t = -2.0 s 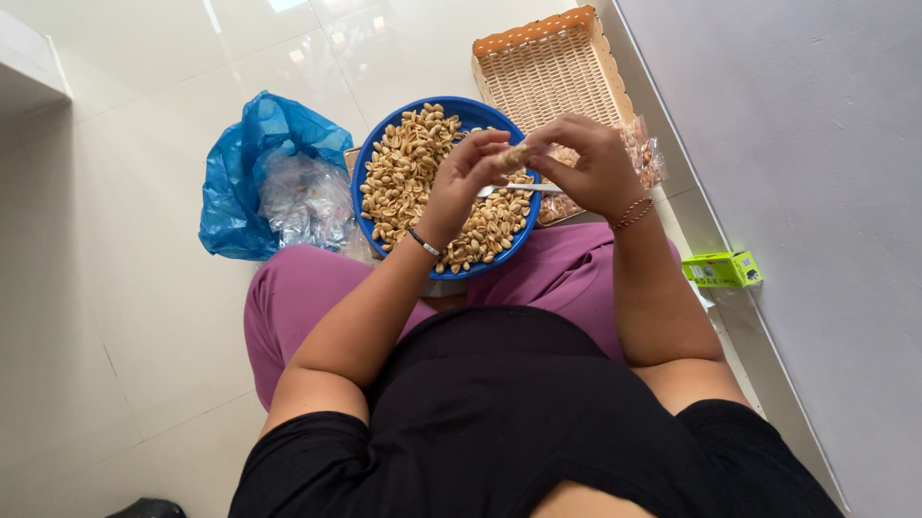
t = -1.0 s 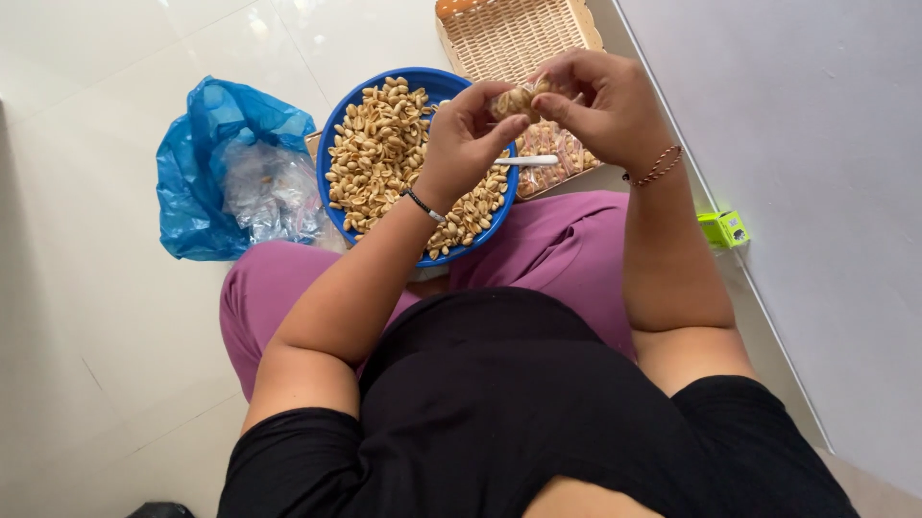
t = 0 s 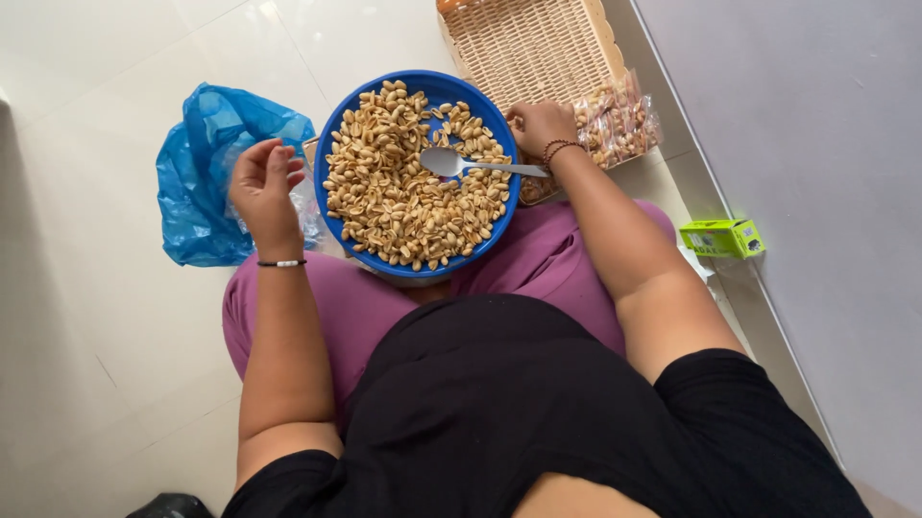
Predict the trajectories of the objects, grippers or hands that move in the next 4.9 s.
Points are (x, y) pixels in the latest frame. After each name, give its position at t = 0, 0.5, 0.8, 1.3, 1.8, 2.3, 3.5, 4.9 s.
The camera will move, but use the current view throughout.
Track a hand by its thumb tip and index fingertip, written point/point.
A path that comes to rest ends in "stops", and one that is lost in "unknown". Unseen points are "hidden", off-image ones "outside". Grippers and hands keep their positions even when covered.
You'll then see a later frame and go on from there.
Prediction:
small clear plastic pouch: hidden hidden hidden hidden (265, 176) (248, 179) (228, 155) (372, 106)
left hand: (277, 150)/(277, 143) (257, 158)/(256, 154) (297, 194)/(270, 175) (308, 203)/(312, 206) (258, 186)/(261, 182) (242, 184)/(238, 185) (205, 171)/(206, 150) (246, 180)/(192, 160)
right hand: (512, 125)/(512, 121) (507, 129)/(504, 124) (509, 134)/(514, 133) (514, 135)/(507, 122) (515, 126)/(511, 111) (517, 128)/(512, 111) (322, 153)/(289, 141) (399, 100)/(399, 100)

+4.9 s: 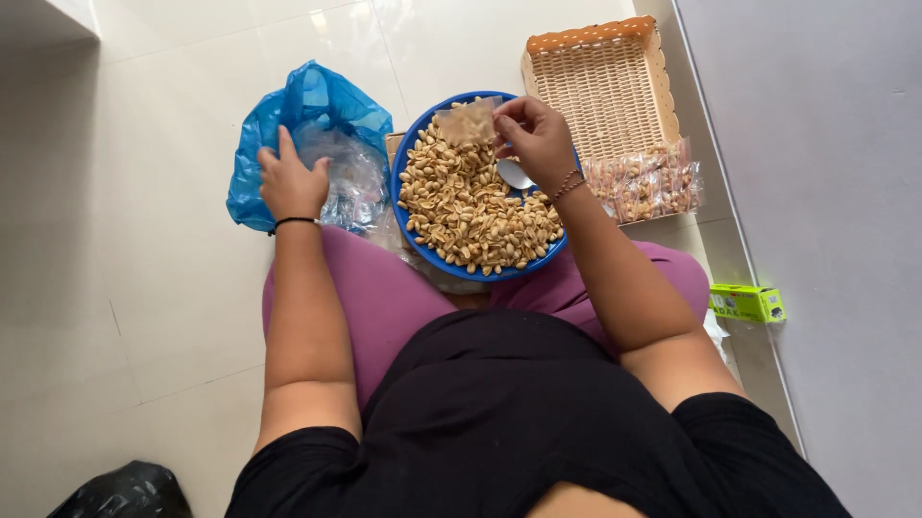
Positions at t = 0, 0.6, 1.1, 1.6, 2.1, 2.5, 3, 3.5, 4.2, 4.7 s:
small clear plastic pouch: (468, 121) (546, 132) (556, 157) (555, 156) (562, 168) (557, 163) (522, 152) (480, 145) stops
metal spoon: (526, 180) (526, 180) (526, 180) (526, 180) (526, 180) (547, 192) (562, 201) (558, 191) (556, 165) (594, 157)
left hand: (321, 160)/(279, 129) (539, 142)/(540, 148) (547, 151)/(539, 167) (570, 162)/(554, 134) (579, 179)/(578, 162) (576, 175)/(567, 165) (565, 156)/(541, 151) (520, 139)/(495, 139) stops
right hand: (496, 121)/(496, 121) (538, 155)/(547, 156) (568, 150)/(574, 149) (572, 169)/(568, 163) (581, 164)/(567, 170) (579, 175)/(558, 181) (600, 226)/(609, 203) (583, 224)/(594, 204) (596, 133)/(574, 146) (676, 126)/(644, 136)

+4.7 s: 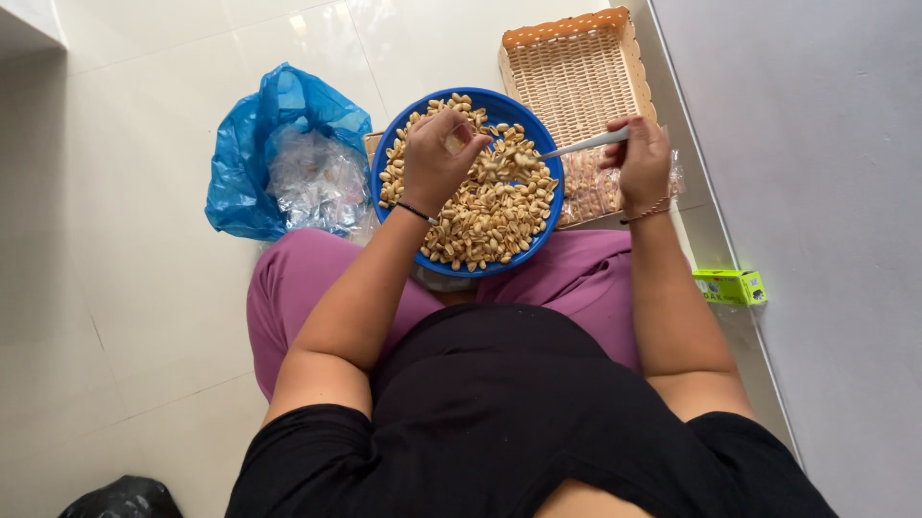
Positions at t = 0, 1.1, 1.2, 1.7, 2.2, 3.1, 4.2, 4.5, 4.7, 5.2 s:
small clear plastic pouch: (455, 142) (508, 156) (508, 157) (510, 162) (511, 159) (506, 155) (509, 153) (488, 144) (484, 140) hidden
metal spoon: (565, 150) (581, 127) (580, 127) (571, 138) (586, 136) (584, 150) (577, 145) (610, 114) (588, 136) (538, 168)
left hand: (489, 138)/(465, 139) (508, 158)/(511, 135) (517, 158)/(511, 138) (530, 165)/(518, 145) (537, 163)/(514, 155) (529, 153)/(515, 154) (536, 152)/(519, 149) (522, 140)/(500, 145) (522, 138)/(497, 142) (516, 128)/(489, 134)
right hand: (643, 116)/(613, 127) (637, 88)/(624, 101) (638, 87)/(625, 103) (607, 110)/(594, 120) (620, 121)/(608, 124) (627, 138)/(613, 141) (608, 132)/(600, 131) (695, 85)/(674, 92) (634, 98)/(618, 110) (582, 140)/(565, 149)

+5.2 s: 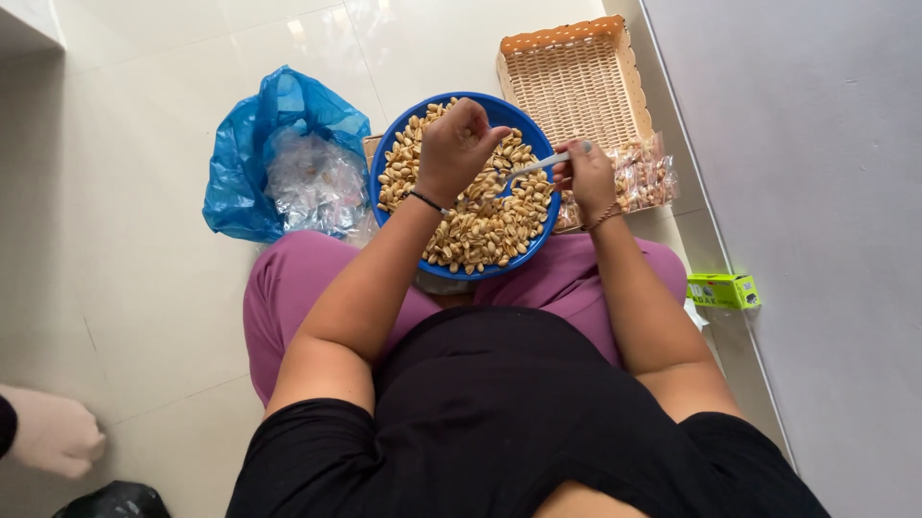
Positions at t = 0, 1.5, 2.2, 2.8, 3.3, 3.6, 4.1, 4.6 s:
small clear plastic pouch: hidden (499, 146) (498, 143) (494, 144) (491, 149) (495, 153) (490, 152) (471, 165)
metal spoon: (532, 167) (590, 116) (586, 119) (576, 124) (563, 148) (567, 153) (554, 160) (586, 141)
left hand: (510, 126)/(483, 132) (504, 148)/(499, 138) (507, 153)/(499, 134) (513, 150)/(496, 135) (529, 149)/(509, 140) (526, 155)/(508, 144) (526, 153)/(507, 141) (477, 127)/(484, 114)
right hand: (575, 139)/(558, 148) (659, 81)/(638, 93) (644, 85)/(631, 97) (622, 106)/(612, 110) (608, 145)/(591, 145) (605, 155)/(587, 152) (584, 181)/(572, 169) (655, 115)/(628, 128)

